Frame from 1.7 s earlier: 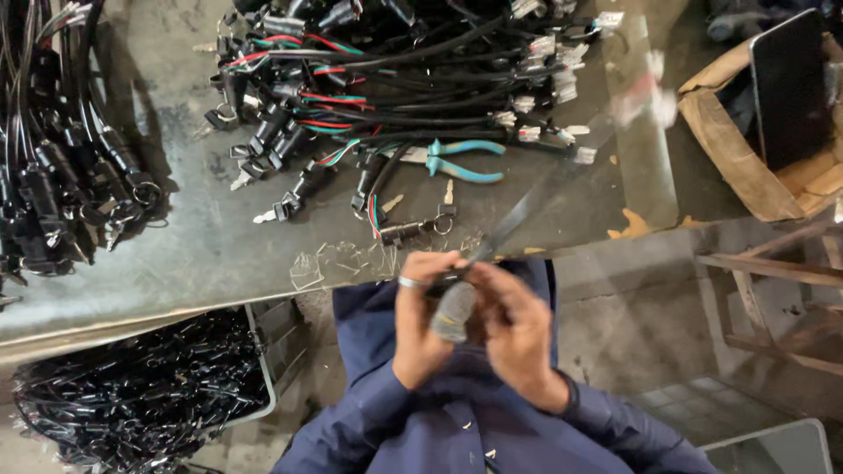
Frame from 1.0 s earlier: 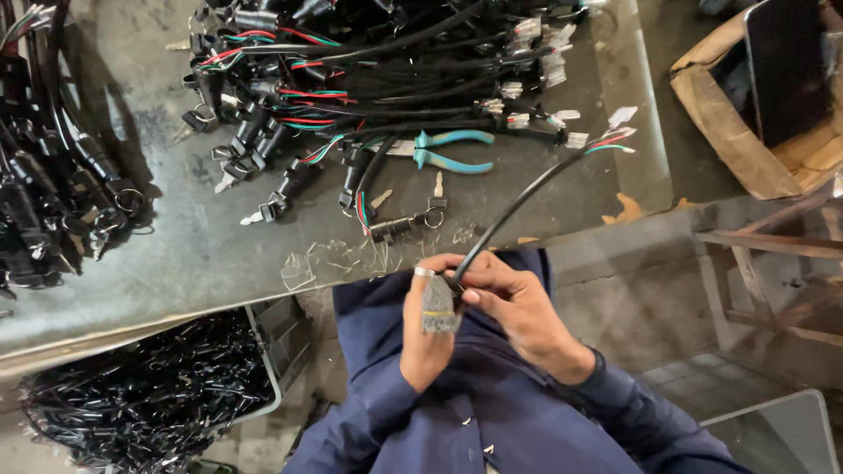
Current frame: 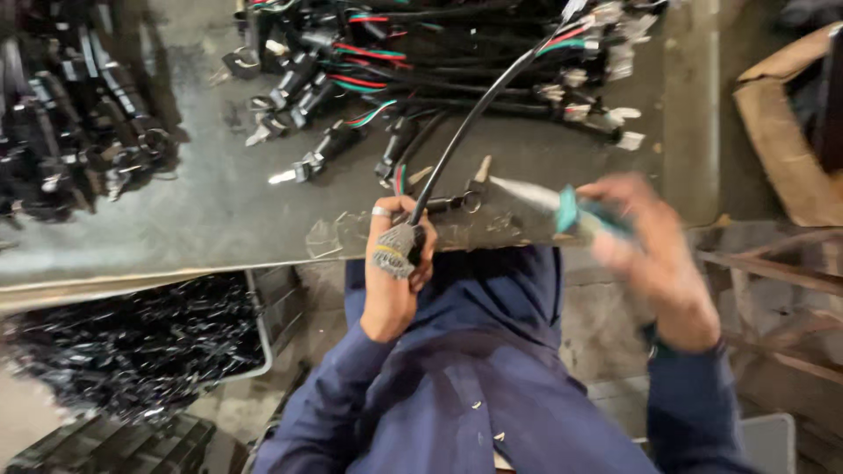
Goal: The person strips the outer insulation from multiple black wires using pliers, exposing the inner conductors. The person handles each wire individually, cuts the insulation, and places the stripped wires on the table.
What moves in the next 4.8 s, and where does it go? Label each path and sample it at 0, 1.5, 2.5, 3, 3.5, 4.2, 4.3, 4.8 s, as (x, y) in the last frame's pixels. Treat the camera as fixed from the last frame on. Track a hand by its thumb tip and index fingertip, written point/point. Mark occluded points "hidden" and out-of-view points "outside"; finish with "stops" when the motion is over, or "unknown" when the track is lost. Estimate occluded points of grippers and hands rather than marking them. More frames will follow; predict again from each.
teal-handled needle-nose pliers: (573, 211) (511, 277) (497, 285) (484, 296) (491, 306) (516, 199) (504, 168) (529, 138)
black ignition switch with cable: (454, 142) (553, 287) (469, 220) (468, 222) (483, 237) (327, 170) (299, 158) (121, 81)
black ignition switch with cable: (419, 103) (419, 103) (419, 103) (419, 103) (419, 103) (419, 103) (419, 103) (445, 211)
left hand: (397, 209)/(418, 213) (476, 302)/(482, 252) (449, 294)/(443, 270) (426, 295)/(424, 259) (453, 316)/(460, 276) (167, 190)/(78, 155) (238, 182)/(204, 124) (420, 268)/(435, 232)
right hand: (543, 248)/(554, 193) (515, 277)/(506, 247) (514, 301)/(497, 275) (487, 315)/(485, 288) (472, 310)/(469, 286) (515, 231)/(523, 192) (514, 203)/(522, 157) (559, 185)/(546, 176)

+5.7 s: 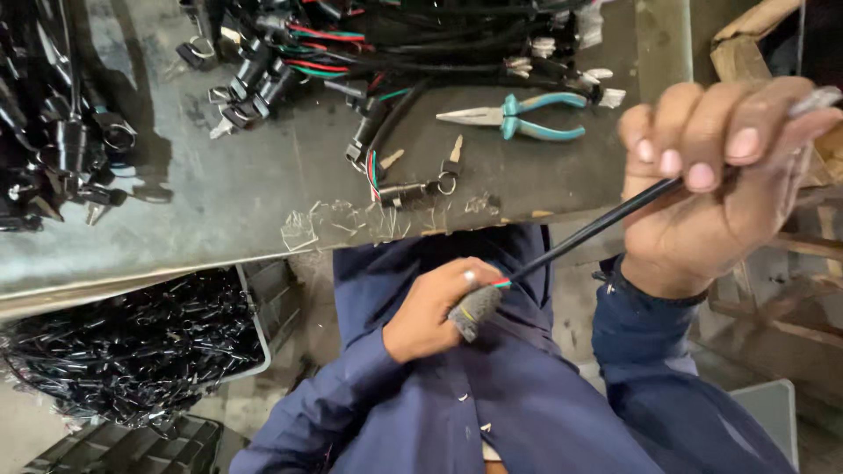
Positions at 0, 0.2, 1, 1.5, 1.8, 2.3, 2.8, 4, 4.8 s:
teal-handled needle-nose pliers: (515, 118) (515, 118) (515, 118) (515, 118) (515, 118) (515, 118) (515, 118) (521, 116) (492, 274)
black ignition switch with cable: (580, 237) (540, 232) (528, 194) (536, 230) (530, 213) (535, 219) (511, 191) (426, 136) (489, 237)
left hand: (492, 299)/(501, 278) (505, 286)/(515, 260) (460, 268)/(455, 227) (463, 269)/(458, 227) (466, 271)/(477, 239) (476, 271)/(472, 233) (446, 252)/(437, 227) (407, 239)/(414, 233) (414, 244)/(443, 234)
right hand: (776, 117)/(697, 156) (710, 132)/(649, 168) (498, 243)/(492, 230) (487, 250)/(488, 230) (504, 242)/(497, 223) (493, 255)/(522, 203) (470, 262)/(469, 233) (512, 155)/(537, 104) (508, 301)/(485, 254)

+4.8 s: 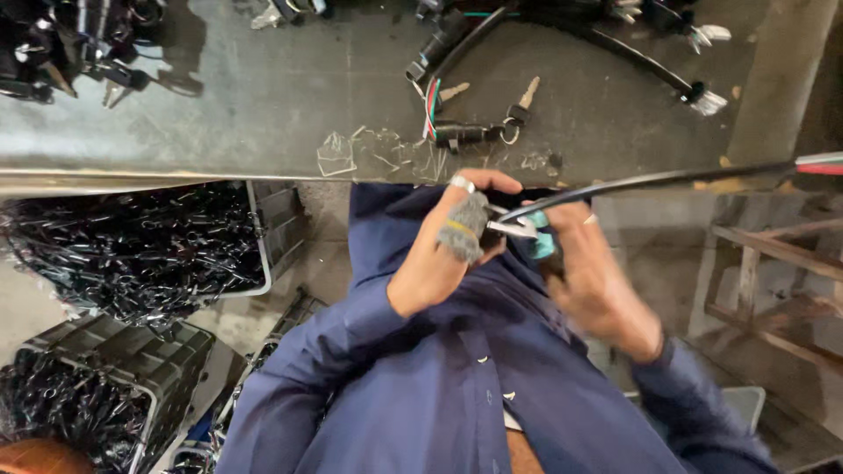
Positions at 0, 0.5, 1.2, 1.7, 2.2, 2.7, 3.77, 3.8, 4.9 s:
teal-handled needle-nose pliers: (541, 236) (551, 226) (529, 241) (520, 243) (520, 247) (501, 243) (605, 198) (602, 167) (612, 47)
black ignition switch with cable: (593, 191) (523, 165) (512, 166) (510, 158) (534, 176) (499, 154) hidden hidden hidden
black ignition switch with cable: (461, 49) (461, 49) (461, 49) (461, 49) (461, 49) (461, 49) (461, 49) (461, 49) (601, 186)
left hand: (476, 188)/(509, 182) (488, 245)/(491, 197) (479, 242)/(471, 215) (450, 235)/(456, 201) (483, 258)/(483, 218) (451, 246)/(452, 191) (189, 94)/(52, 50) (214, 85)/(90, 37) (516, 260)/(533, 224)
right hand: (549, 267)/(542, 213) (557, 253)/(536, 198) (541, 262)/(526, 227) (519, 261)/(522, 232) (503, 254)/(504, 229) (490, 263)/(494, 237) (564, 204)/(578, 187) (567, 192)/(585, 167) (840, 88)/(824, 98)

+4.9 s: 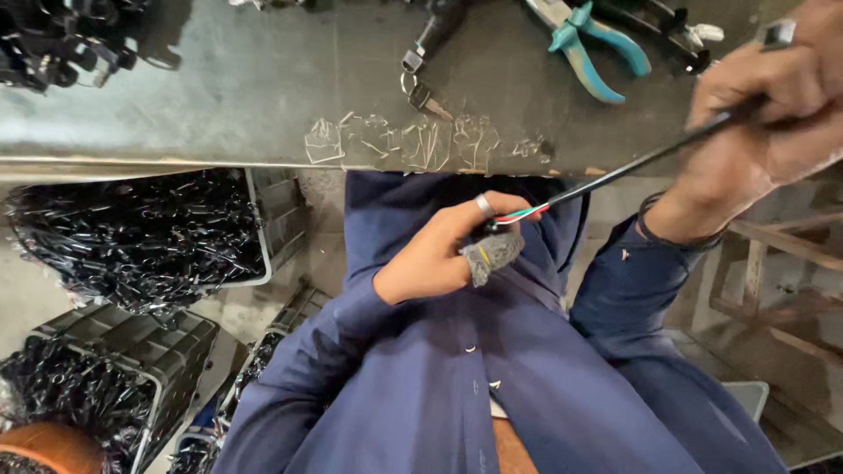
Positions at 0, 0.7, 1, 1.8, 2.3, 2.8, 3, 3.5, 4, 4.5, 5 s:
teal-handled needle-nose pliers: (577, 32) (577, 32) (577, 32) (577, 32) (577, 32) (577, 32) (577, 32) (577, 32) (577, 32) (577, 32) (655, 97)
black ignition switch with cable: (606, 178) (627, 250) (524, 256) (638, 195) (596, 141) (586, 202) (589, 204) (574, 150) (555, 164) (624, 190) (489, 86)
left hand: (511, 252)/(529, 216) (515, 225)/(535, 224) (521, 218)/(533, 217) (531, 248)/(544, 229) (519, 212)/(526, 190) (503, 243)/(528, 193) (504, 246)/(533, 190) (518, 223)/(513, 188) (504, 217)/(508, 188) (510, 215)/(520, 188) (450, 172)/(468, 164)
right hand: outside/(842, 84) outside (651, 308)/(614, 320) outside (547, 201)/(543, 182) (526, 223)/(535, 211) (529, 228)/(540, 217) (534, 208)/(525, 194) (505, 258)/(499, 218) (512, 241)/(514, 212) (591, 131)/(636, 99)

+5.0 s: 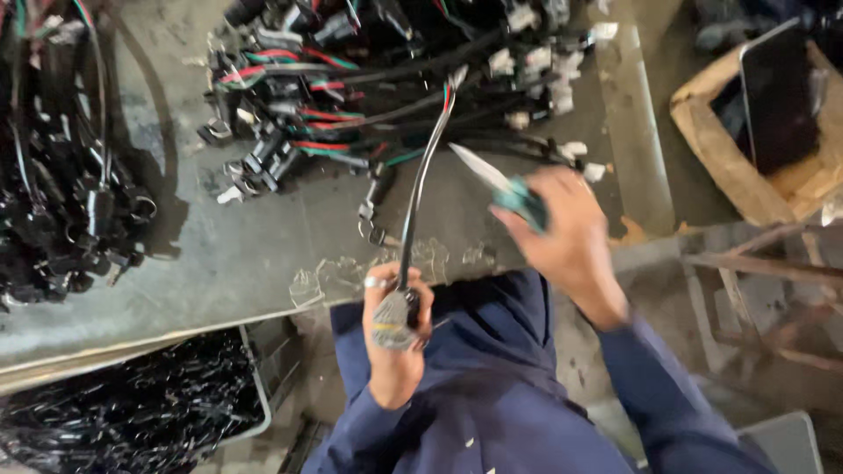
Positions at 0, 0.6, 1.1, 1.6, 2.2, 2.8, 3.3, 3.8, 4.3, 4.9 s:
teal-handled needle-nose pliers: (516, 198) (496, 319) (487, 321) (483, 309) (471, 316) (458, 330) (461, 318) (441, 217) (495, 177) (495, 177)
black ignition switch with cable: (412, 211) (483, 270) (451, 251) (453, 245) (445, 247) (448, 252) (443, 261) hidden hidden hidden
black ignition switch with cable: (336, 75) (336, 75) (336, 75) hidden hidden hidden hidden hidden (464, 264) (479, 325)
left hand: (399, 281)/(412, 271) (434, 314)/(448, 296) (450, 331)/(441, 303) (446, 323)/(435, 297) (427, 330)/(418, 298) (412, 336)/(405, 296) (424, 357)/(412, 316) unknown
right hand: (492, 225)/(513, 197) (498, 327)/(481, 294) (517, 342)/(489, 301) (511, 328)/(489, 294) (494, 326)/(483, 305) (468, 348)/(467, 321) (468, 328)/(459, 311) (475, 248)/(463, 216) (555, 169)/(528, 192) (691, 227)/(655, 257)

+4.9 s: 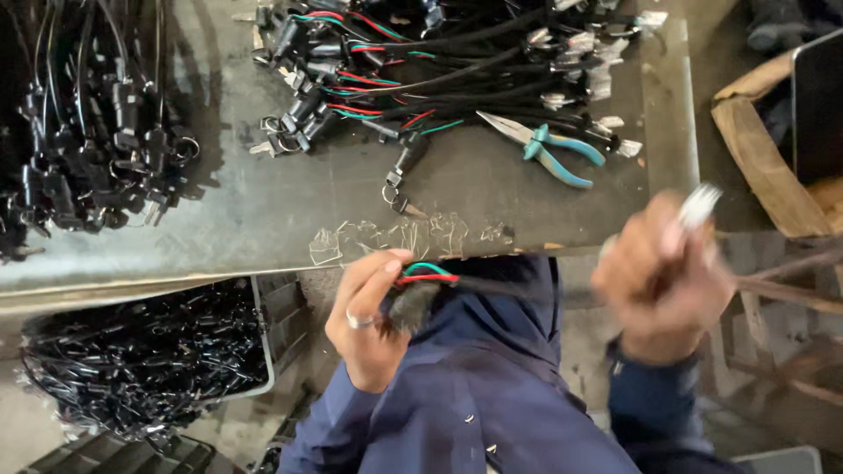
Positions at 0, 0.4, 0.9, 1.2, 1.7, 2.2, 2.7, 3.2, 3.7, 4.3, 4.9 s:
black ignition switch with cable: (507, 287) (560, 297) (571, 274) (558, 280) (579, 299) (544, 265) (569, 254) (559, 270) (508, 211) (560, 245) (568, 287)
left hand: (432, 295)/(418, 265) (520, 335)/(524, 305) (501, 321)/(510, 316) (492, 317)/(502, 296) (528, 325)/(533, 302) (506, 298)/(509, 290) (478, 286)/(490, 264) (484, 318)/(497, 274) (467, 270)/(469, 243) (513, 299)/(506, 263) (500, 302)/(504, 278)
right hand: (739, 231)/(694, 258) (769, 276)/(684, 297) (787, 190)/(710, 213) (781, 182)/(727, 214) (769, 198)/(690, 247) (646, 222)/(615, 246) (520, 280)/(514, 264) (495, 291)/(502, 282) (493, 307)/(483, 274) (513, 306)/(508, 289) (490, 324)/(489, 303)

